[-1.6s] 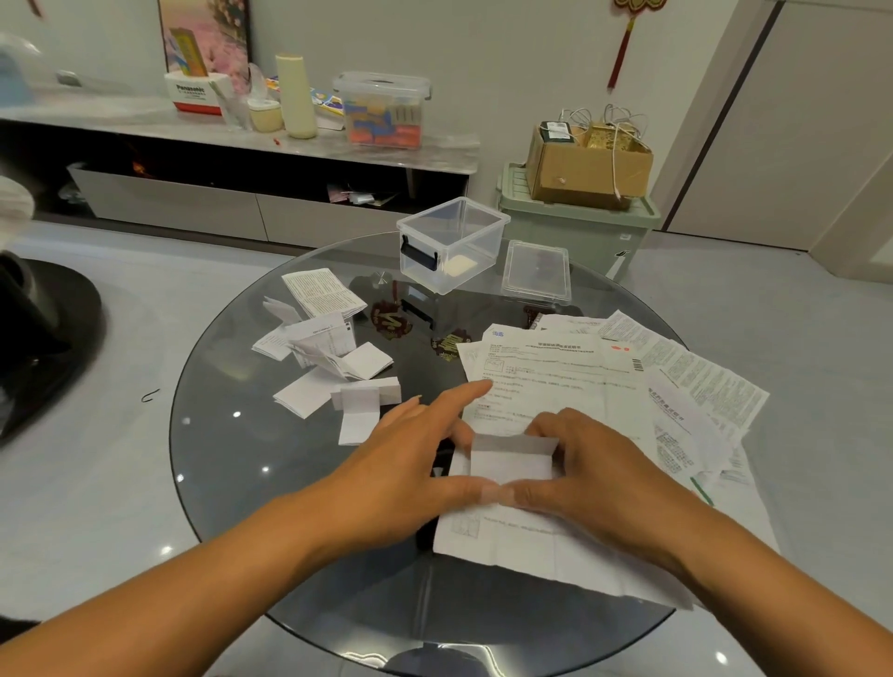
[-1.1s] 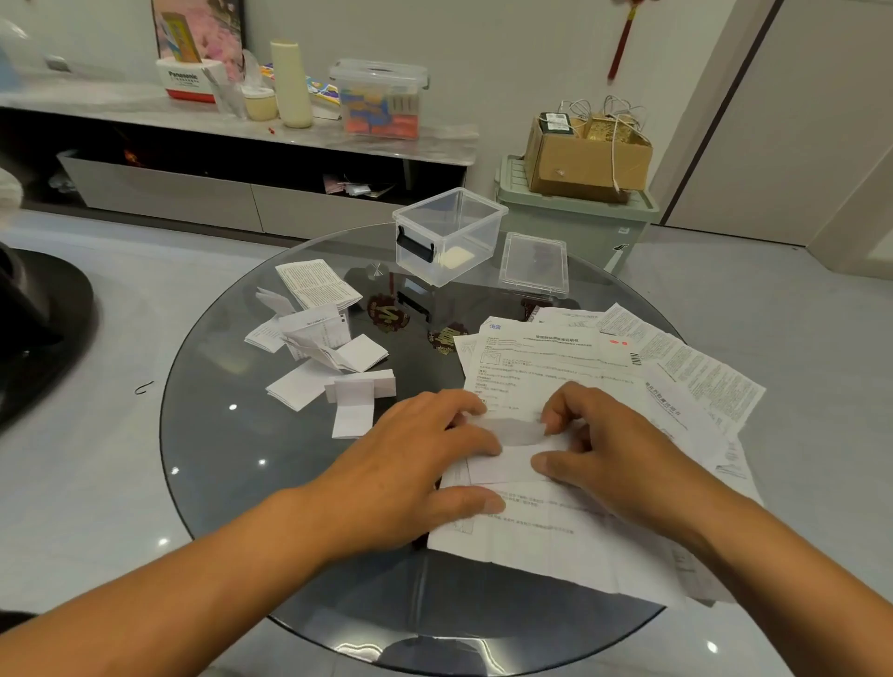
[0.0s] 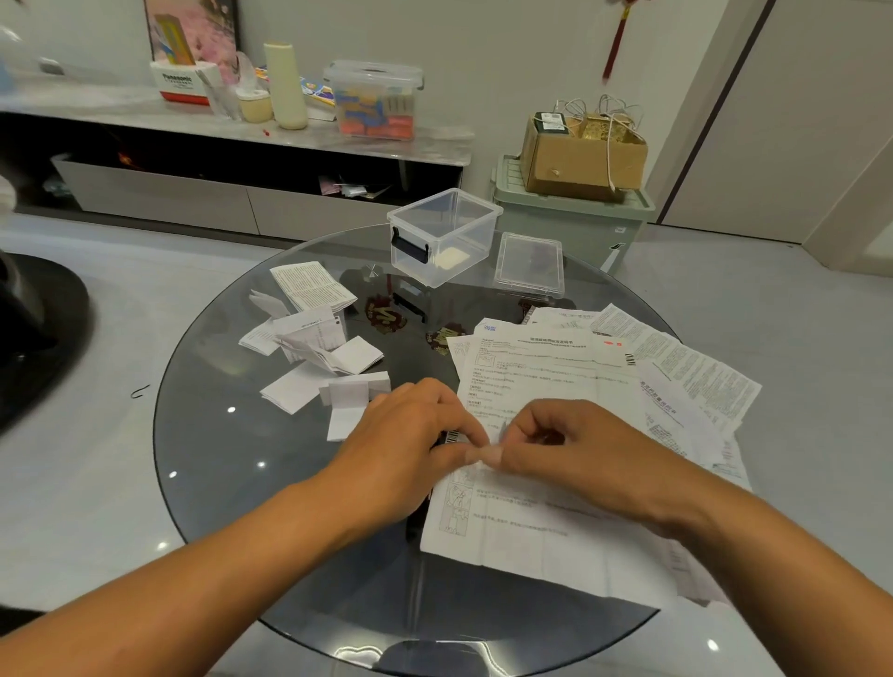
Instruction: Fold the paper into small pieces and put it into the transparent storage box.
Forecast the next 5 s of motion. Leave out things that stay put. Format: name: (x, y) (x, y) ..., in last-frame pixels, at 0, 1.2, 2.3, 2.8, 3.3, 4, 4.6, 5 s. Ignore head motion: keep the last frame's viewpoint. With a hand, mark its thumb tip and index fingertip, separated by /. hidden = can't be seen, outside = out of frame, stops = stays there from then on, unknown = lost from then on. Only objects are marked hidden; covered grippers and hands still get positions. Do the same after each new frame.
bundle of folded white paper: (494, 447) (456, 412) (439, 372) (443, 359) (468, 371) (431, 398) (428, 377) (400, 380)
folded white paper slip: (353, 401) (377, 337) (425, 354) hidden hidden hidden hidden hidden
zigzag-folded white paper: (318, 373) (318, 373) (318, 373) (318, 373) (318, 373) (357, 347) (365, 365) (368, 363)
left hand: (486, 448)/(488, 442) (373, 352)/(372, 353) (433, 381)/(472, 378) (431, 390)/(448, 369) (324, 338)/(324, 284) (357, 348)/(365, 344) (384, 379)/(403, 366) (367, 365)/(404, 355)
right hand: (483, 455)/(508, 460) (448, 428)/(480, 420) (440, 377)/(423, 388) (451, 368)/(445, 379) (453, 381)/(467, 385) (409, 408)/(411, 408) (411, 378)/(410, 367) (389, 385)/(385, 384)

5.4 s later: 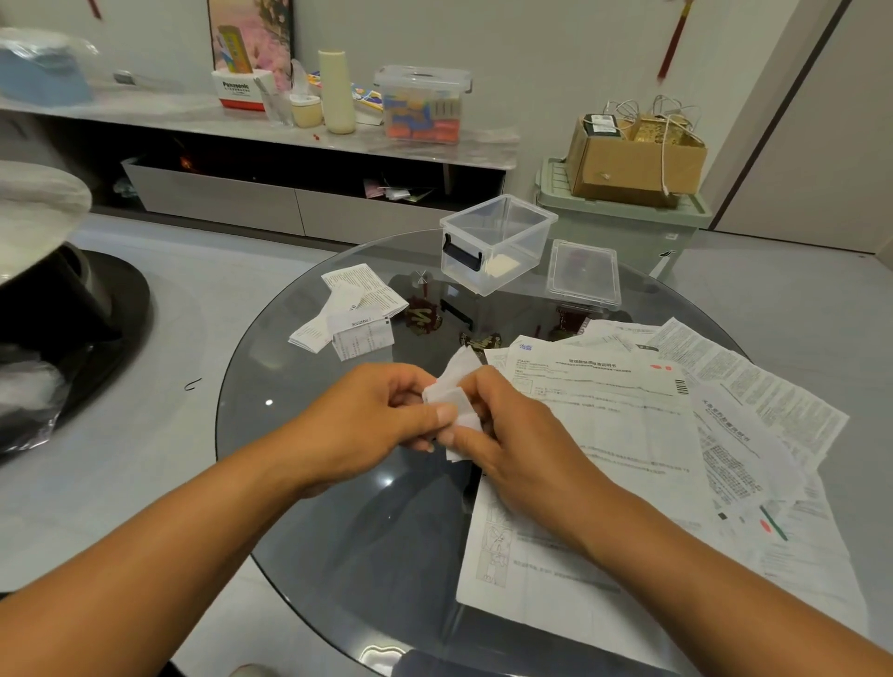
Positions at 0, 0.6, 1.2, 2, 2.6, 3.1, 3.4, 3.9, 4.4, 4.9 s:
bundle of folded white paper: (453, 399) (454, 393) (478, 358) (495, 362) (463, 387) (488, 350) (473, 356) (466, 383) (503, 363) (499, 374)
narrow folded paper strip: (321, 322) (321, 322) (321, 322) (321, 322) (321, 322) (321, 322) (330, 328) (342, 335) (434, 347) (487, 385)
left hand: (451, 415)/(457, 405) (460, 384)/(469, 393) (453, 381)/(440, 380) (483, 395)/(504, 410) (367, 337)/(358, 334) (467, 384)/(487, 396) (404, 340)/(389, 336) (347, 347)/(328, 336) (415, 343)/(441, 337) (478, 381)/(503, 357)
right hand: (442, 424)/(455, 411) (445, 423)/(462, 427) (492, 360)/(470, 360) (512, 345)/(499, 360) (459, 388)/(483, 406) (488, 331)/(483, 348) (466, 364)/(468, 337) (456, 370)/(459, 359) (499, 338)/(494, 356) (509, 351)/(496, 344)

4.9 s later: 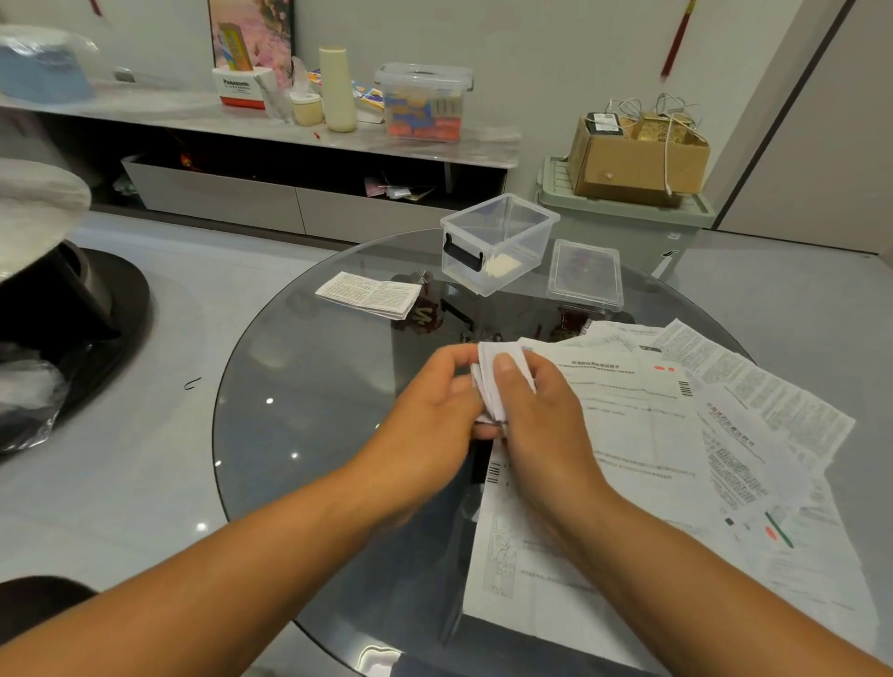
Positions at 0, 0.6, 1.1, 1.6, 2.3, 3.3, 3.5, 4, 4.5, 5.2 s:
bundle of folded white paper: (500, 377) (484, 355) (485, 384) (507, 337) (508, 344) (516, 309) (511, 310) (481, 361) (480, 368) (509, 321)
folded printed leaflet: (368, 295) (368, 295) (368, 295) (398, 283) (441, 357) hidden hidden hidden hidden hidden
left hand: (478, 384)/(503, 360) (489, 375)/(524, 373) (431, 331)/(401, 265) (388, 291)/(385, 292) (428, 377)/(416, 346) (508, 340)/(521, 333) (510, 351)/(517, 328) (486, 378)/(494, 345) (488, 381)/(484, 364) (497, 329)/(512, 310)
right hand: (509, 353)/(497, 346) (517, 340)/(490, 325) (517, 392)/(503, 386) (502, 334)/(512, 353) (502, 330)/(499, 346) (524, 304)/(517, 321) (517, 311)/(522, 292) (486, 379)/(504, 310) (491, 379)/(496, 316) (512, 323)/(513, 307)

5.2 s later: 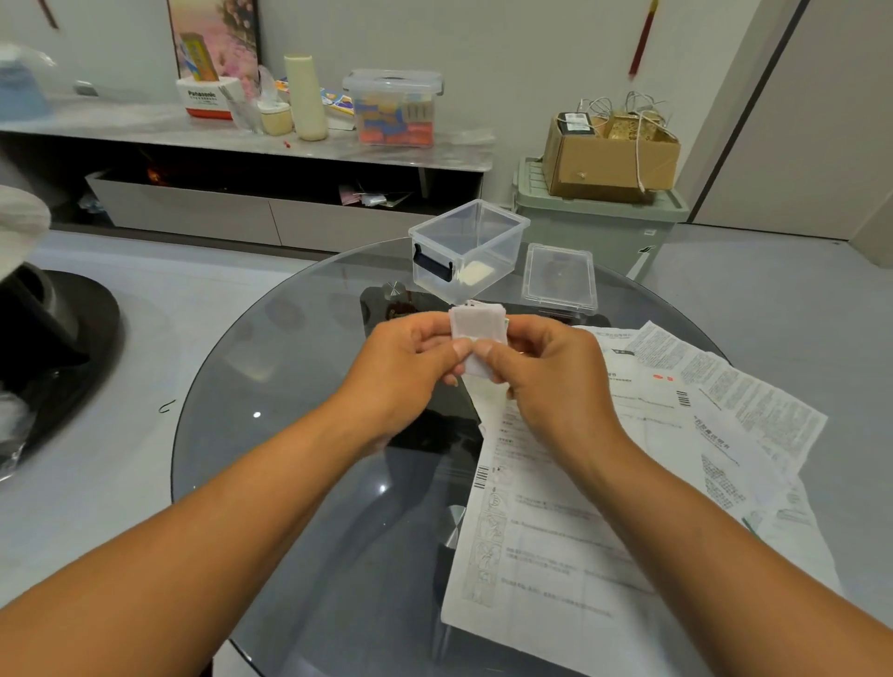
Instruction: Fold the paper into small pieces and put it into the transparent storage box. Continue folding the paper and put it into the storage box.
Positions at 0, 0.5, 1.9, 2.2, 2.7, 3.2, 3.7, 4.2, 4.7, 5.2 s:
bundle of folded white paper: (479, 334) (550, 266) (411, 325) (407, 322) (398, 316) stops
transparent storage box: (469, 250) (474, 249) (426, 304) (423, 301) stops
left hand: (466, 343)/(480, 322) (464, 274)/(457, 271) (402, 336)/(370, 245) (401, 335)/(374, 248) (399, 342)/(372, 246) (396, 339)/(369, 244) (396, 337)/(367, 243) (399, 337)/(353, 225) (488, 394)/(490, 337) (518, 457)/(523, 385)
right hand: (480, 337)/(480, 320) (558, 261)/(562, 239) (386, 279)/(393, 301) (387, 285)/(393, 303) (395, 257)/(410, 281) (404, 291)/(396, 298) (403, 283)/(384, 289) (439, 219)/(420, 217) (596, 350)/(572, 347) (586, 440)/(562, 439)

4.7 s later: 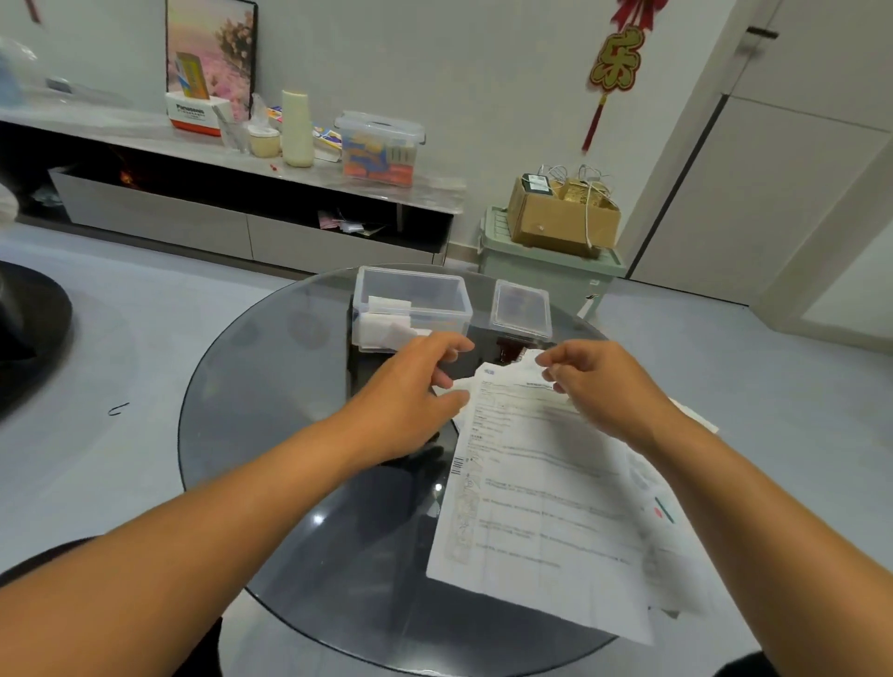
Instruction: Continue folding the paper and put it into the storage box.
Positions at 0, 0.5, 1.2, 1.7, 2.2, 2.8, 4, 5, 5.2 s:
large printed instruction sheet: (550, 486) (550, 486) (547, 482) (523, 433) (518, 428) (537, 428) (498, 437) (480, 431) (479, 430)
left hand: (468, 392)/(472, 346) (490, 443)/(497, 386) (491, 463)/(497, 460) (450, 436)/(462, 411) (466, 427)/(443, 399) (519, 486)/(516, 434) (482, 451)/(472, 451) (440, 424)/(464, 372) (479, 428)/(488, 410)
right hand: (553, 364)/(534, 361) (543, 434)/(524, 434) (566, 435)/(539, 433) (582, 446)/(577, 420) (579, 423)/(606, 402) (611, 431)/(598, 401) (518, 459)/(519, 444) (483, 436)/(467, 434) (479, 445)/(473, 428)

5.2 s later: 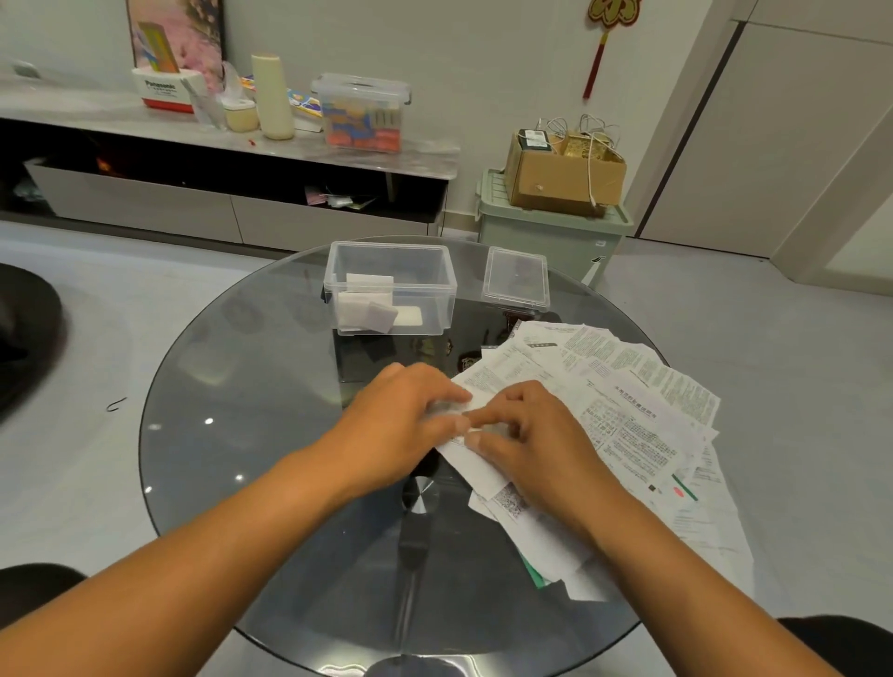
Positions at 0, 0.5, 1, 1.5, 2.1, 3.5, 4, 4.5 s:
large printed instruction sheet: (465, 416) (489, 416) (358, 349) (343, 354) stops
smaller printed paper sheet: (500, 380) (500, 380) (487, 413) (501, 396) (486, 437) (444, 431) (453, 426) (460, 453)
left hand: (466, 413)/(476, 392) (505, 431)/(493, 406) (353, 364)/(347, 353) (445, 458)/(458, 377) (449, 494)/(454, 402) (440, 436)/(426, 441) (455, 431)/(455, 405) (454, 452)/(477, 430)
right hand: (467, 431)/(461, 413) (509, 378)/(520, 392) (461, 493)/(473, 403) (489, 422)/(495, 439) (489, 473)/(494, 447) (485, 479)/(459, 412) (461, 432)/(481, 433) (466, 443)/(488, 415)

